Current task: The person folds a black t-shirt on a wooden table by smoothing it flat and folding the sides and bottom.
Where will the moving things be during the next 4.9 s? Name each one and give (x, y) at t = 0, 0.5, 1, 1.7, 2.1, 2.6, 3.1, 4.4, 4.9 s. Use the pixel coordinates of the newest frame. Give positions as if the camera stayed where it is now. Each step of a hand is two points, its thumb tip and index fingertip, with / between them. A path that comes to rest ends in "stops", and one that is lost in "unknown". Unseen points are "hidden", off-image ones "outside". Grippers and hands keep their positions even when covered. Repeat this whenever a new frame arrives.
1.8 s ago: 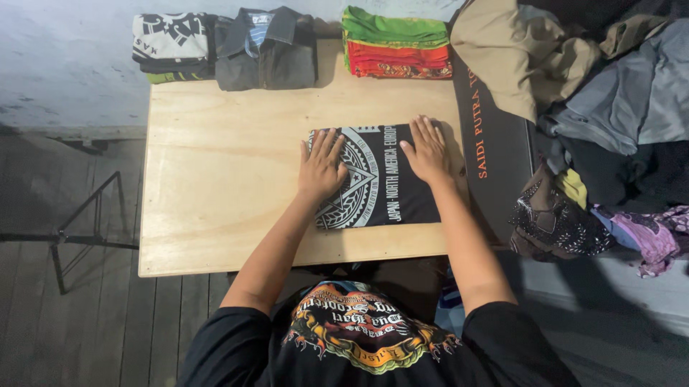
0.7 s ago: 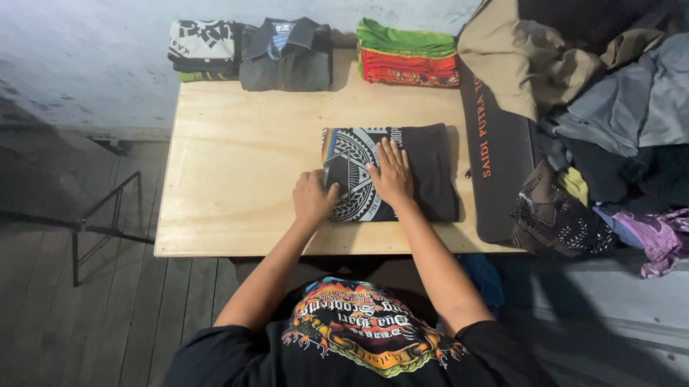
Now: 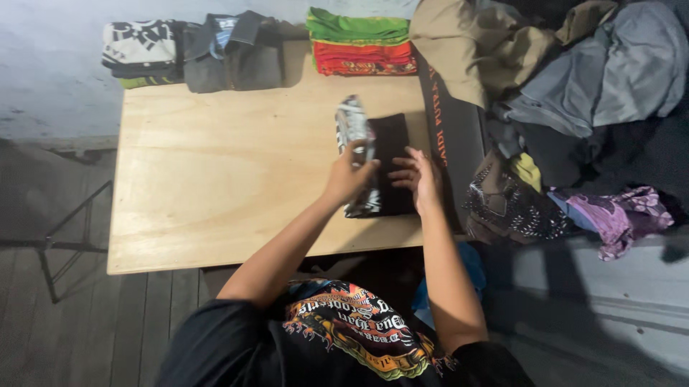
black t-shirt with white print: (372, 161) (382, 160) (381, 161) (386, 167) (317, 145) (296, 167) (291, 172) (296, 172) (307, 163)
left hand: (376, 164)/(363, 143) (384, 175)/(387, 153) (389, 185)/(388, 155) (379, 164)/(372, 158) (309, 141)/(304, 121) (304, 208)/(308, 180) (280, 178)/(261, 152) (260, 176)/(253, 179) (291, 162)/(280, 153)
right hand: (423, 153)/(407, 150) (407, 164)/(413, 152) (399, 170)/(403, 150) (402, 176)/(404, 155) (385, 156)/(384, 146) (346, 155)/(347, 152) (304, 166)/(307, 140) (298, 148)/(293, 134) (356, 159)/(349, 157)

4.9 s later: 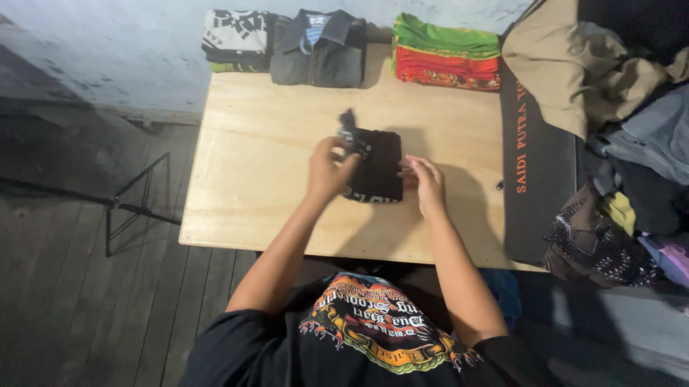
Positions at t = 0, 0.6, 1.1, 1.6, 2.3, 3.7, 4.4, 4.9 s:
black t-shirt with white print: (370, 161) (380, 165) (381, 163) (384, 170) (378, 180) (284, 156) (228, 54) (217, 27)
left hand: (355, 159)/(345, 148) (371, 170)/(373, 158) (396, 184)/(394, 153) (370, 180)/(358, 165) (370, 184)/(361, 170) (255, 157)/(253, 150) (212, 121)/(226, 117) (209, 119)/(224, 118)
right hand: (415, 163)/(407, 159) (392, 162)/(395, 163) (403, 159)/(404, 156) (405, 160)/(408, 155) (401, 155)/(395, 153) (331, 139)/(307, 138) (245, 50)/(248, 36) (231, 14)/(235, 9)

